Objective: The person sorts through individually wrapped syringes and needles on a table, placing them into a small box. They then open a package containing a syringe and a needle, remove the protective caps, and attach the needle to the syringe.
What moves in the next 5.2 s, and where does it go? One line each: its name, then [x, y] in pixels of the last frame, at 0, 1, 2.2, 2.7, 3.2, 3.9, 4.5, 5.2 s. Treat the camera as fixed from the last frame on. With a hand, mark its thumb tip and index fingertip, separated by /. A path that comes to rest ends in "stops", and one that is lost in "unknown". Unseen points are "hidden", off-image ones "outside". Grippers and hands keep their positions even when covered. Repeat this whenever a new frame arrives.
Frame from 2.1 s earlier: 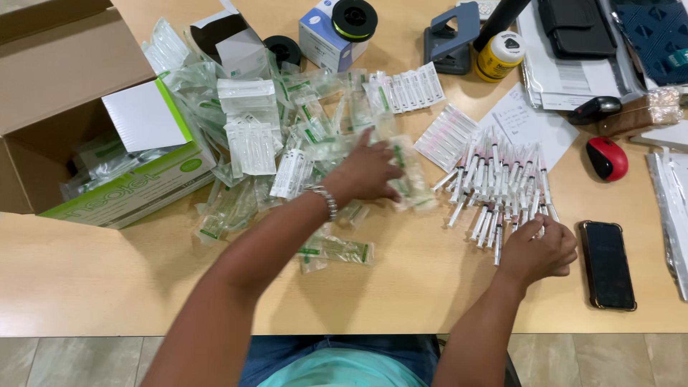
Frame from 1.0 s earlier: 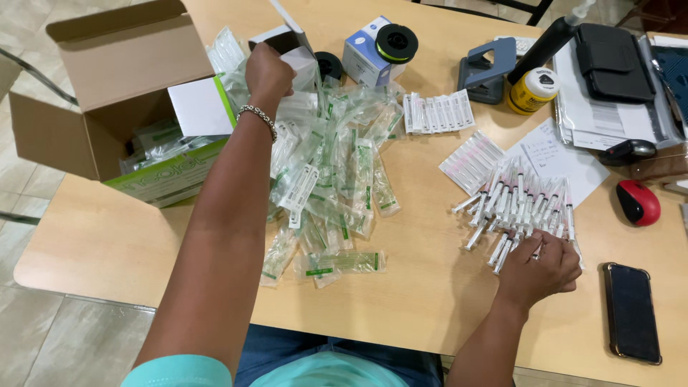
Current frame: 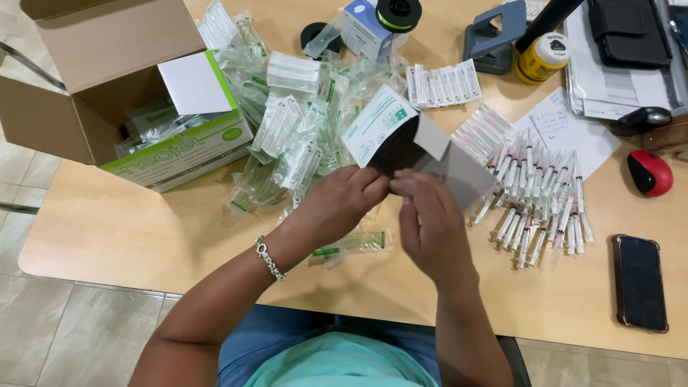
small white cardboard box: [398, 140] [404, 211] [404, 205] [400, 206] [390, 200] [287, 191] [290, 280] [351, 238]
small bunch of packaged needles: hidden hidden hidden hidden [451, 225] [453, 124] stops
left hand: [370, 193]/[384, 180] [388, 249]/[385, 245] [390, 245]/[387, 244] [394, 249]/[387, 245] [373, 233]/[377, 227] [253, 239]/[270, 235] [247, 337]/[266, 324] [375, 321]/[372, 279]
right hand: [406, 195]/[390, 185] [409, 225]/[404, 206] [397, 219]/[398, 213] [382, 224]/[391, 227] [436, 218]/[433, 220] [424, 155]/[454, 123] [314, 237]/[319, 192] [364, 191]/[373, 152]

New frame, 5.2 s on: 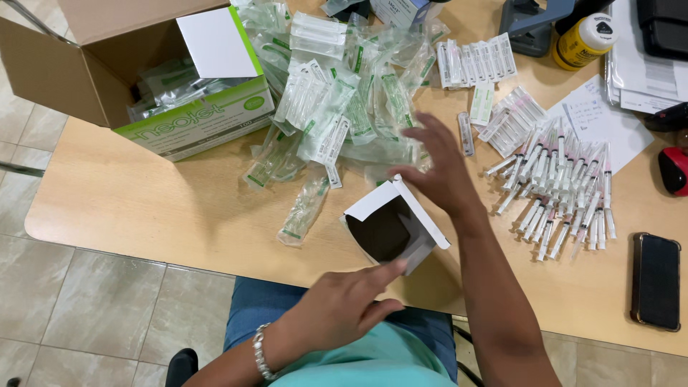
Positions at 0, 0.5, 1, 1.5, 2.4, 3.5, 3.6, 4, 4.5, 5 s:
small white cardboard box: [389, 224] [374, 231] [347, 238] stops
large bunch of clear green syringe wrappers: [382, 108] [382, 108] [382, 108] [380, 110] [373, 96] [359, 94] [355, 91] [361, 90] [452, 71] [423, 84]
left hand: [399, 307]/[400, 265] [315, 224]/[296, 201] [308, 201]/[290, 154] [364, 165]/[364, 98] [366, 160]/[353, 117] [362, 163]/[352, 117] [361, 163]/[346, 114] [354, 160]/[335, 110] [368, 154]/[325, 72] [347, 74]/[424, 105]
right hand: [389, 173]/[400, 132] [409, 266]/[433, 199] [432, 217]/[437, 167] [422, 166]/[410, 161] [378, 91]/[436, 74] [341, 87]/[372, 81] [334, 92]/[367, 86] [361, 100]/[372, 94] [447, 70]/[467, 38] [424, 40]/[429, 13]

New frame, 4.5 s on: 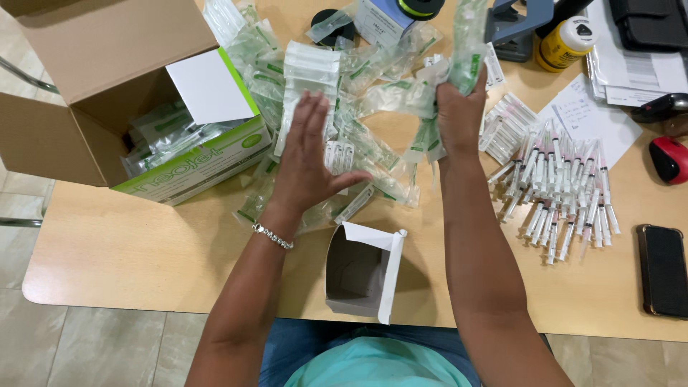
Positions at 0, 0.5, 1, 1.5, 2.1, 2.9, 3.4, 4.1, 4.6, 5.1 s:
small white cardboard box: [362, 271] [362, 271] [362, 271] [362, 271] [370, 252] [347, 234] [356, 237] [347, 230] [345, 242] [349, 251]
large bunch of clear green syringe wrappers: [446, 86] [425, 108] [403, 117] [357, 111] [377, 302] [360, 237] [356, 237] [341, 224] [337, 238] [342, 254]
small bunch of clear green syringe wrappers: hidden hidden hidden hidden [389, 179] [389, 179] [389, 179] [389, 179] [364, 142] [474, 159]
left hand: [372, 177]/[324, 103] [350, 107]/[427, 127] [386, 148]/[398, 146] [379, 102]/[369, 72] [371, 296]/[377, 256] [357, 246]/[359, 231] [337, 284]/[344, 252] [364, 279]/[344, 263] [340, 297]/[357, 250] [336, 261]/[305, 237]
right hand: [442, 87]/[458, 54] [424, 68]/[427, 41] [420, 102]/[439, 80] [350, 146]/[361, 121] [375, 322]/[403, 256] [363, 292]/[360, 265] [356, 295]/[362, 247] [413, 251]/[400, 236] [375, 173]/[375, 126] [459, 167]/[458, 156]

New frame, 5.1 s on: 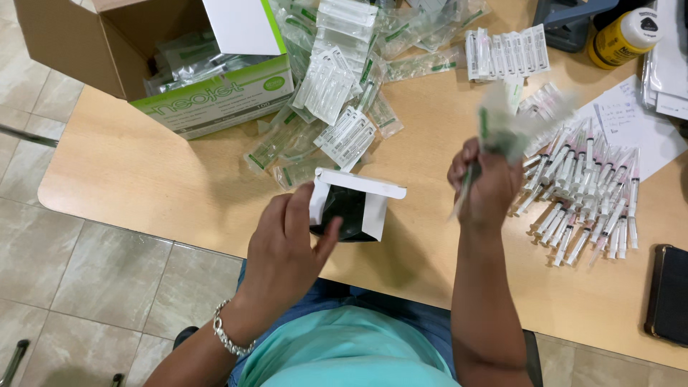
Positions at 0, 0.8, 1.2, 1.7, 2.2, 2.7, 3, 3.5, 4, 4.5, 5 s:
small white cardboard box: [351, 207] [359, 193] [363, 187] [362, 199] [363, 199] [366, 198] [364, 198] [364, 198] [364, 198] [363, 183] [400, 152]
small bunch of clear green syringe wrappers: [500, 134] [390, 175] [343, 192] [351, 204] hidden hidden hidden hidden hidden hidden hidden
bunch of clear green syringe wrappers: [425, 43] [425, 43] [425, 43] [425, 43] [403, 67] [452, 46] [519, 34] [366, 253] [354, 193] [346, 205] hidden
left hand: [337, 216]/[310, 185] [325, 216]/[337, 178] [332, 211]/[331, 197] [339, 220]/[346, 211] [361, 249]/[345, 211] [379, 259]/[360, 223] [378, 262]/[354, 229] [368, 237]/[360, 181] [362, 239]/[371, 248] [380, 247]/[340, 175] [379, 235]/[386, 189]
right hand: [481, 145]/[482, 133] [344, 210]/[351, 209] [346, 225]/[343, 199] [420, 79]/[430, 58] [388, 73]/[397, 52] [448, 76]/[455, 47] [497, 65]/[493, 60] [349, 264]/[348, 263] [359, 231]/[347, 199] [351, 205]/[346, 186] [374, 168]/[377, 172]

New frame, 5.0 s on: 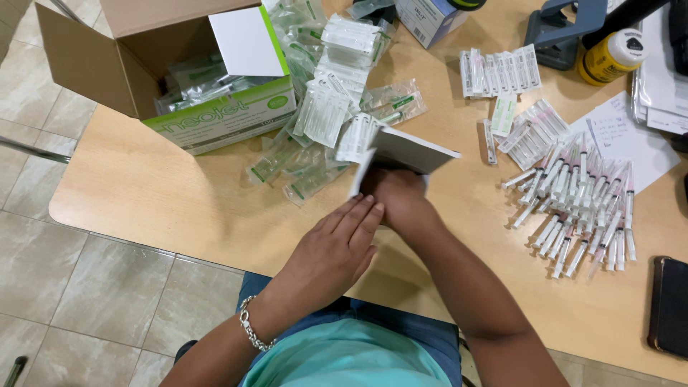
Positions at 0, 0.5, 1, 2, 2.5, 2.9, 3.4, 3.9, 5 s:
small white cardboard box: [396, 167] [418, 130] [431, 104] [422, 125] [422, 125] [426, 116] [426, 113] [426, 123] [427, 128]
bunch of clear green syringe wrappers: [296, 167] [296, 167] [296, 167] [318, 190] [417, 198] [463, 90] [406, 129] hidden hidden
left hand: [376, 248]/[382, 203] [389, 169]/[401, 134] [407, 194]/[415, 170] [320, 183]/[329, 183] [361, 227]/[384, 171] [414, 163]/[403, 163] [407, 165]/[391, 132] [404, 156]/[406, 98] [395, 145]/[409, 135]
right hand: [372, 182]/[374, 186] [414, 156]/[403, 140] [366, 139]/[360, 122] [319, 229]/[319, 156] [411, 206]/[419, 183] [455, 97]/[487, 75] [410, 137]/[412, 127] [416, 149]/[408, 156] [389, 187]/[410, 159]

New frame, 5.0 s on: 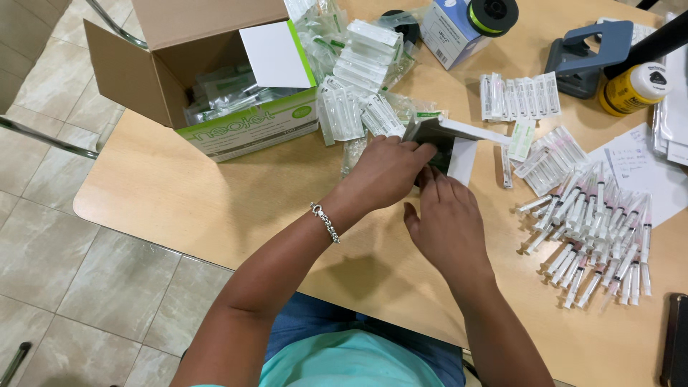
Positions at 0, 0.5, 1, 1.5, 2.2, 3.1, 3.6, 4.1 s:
small white cardboard box: [446, 151] [436, 155] [436, 151] [437, 155] stops
large green and white syringe carton: [234, 91] [234, 87] [165, 111] [169, 117] stops
bunch of clear green syringe wrappers: [326, 48] [326, 48] [326, 48] [326, 48] [326, 48] [342, 44] [356, 64] [378, 23]
long strip of empty needle blister packs: [367, 56] [367, 56] [367, 56] [367, 56] [367, 56] [367, 56] [367, 56] [409, 58]
left hand: [413, 165]/[428, 156] [280, 118]/[263, 85] [214, 137]/[188, 100] [347, 41]/outside [276, 27]/[213, 43] [349, 66]/[322, 11] [355, 84]/[339, 75] [370, 9]/[338, 16]
right hand: [404, 206]/[427, 179] [398, 188]/[411, 174] [394, 187]/[410, 173] [395, 184]/[410, 180] [392, 185]/[406, 186] stops

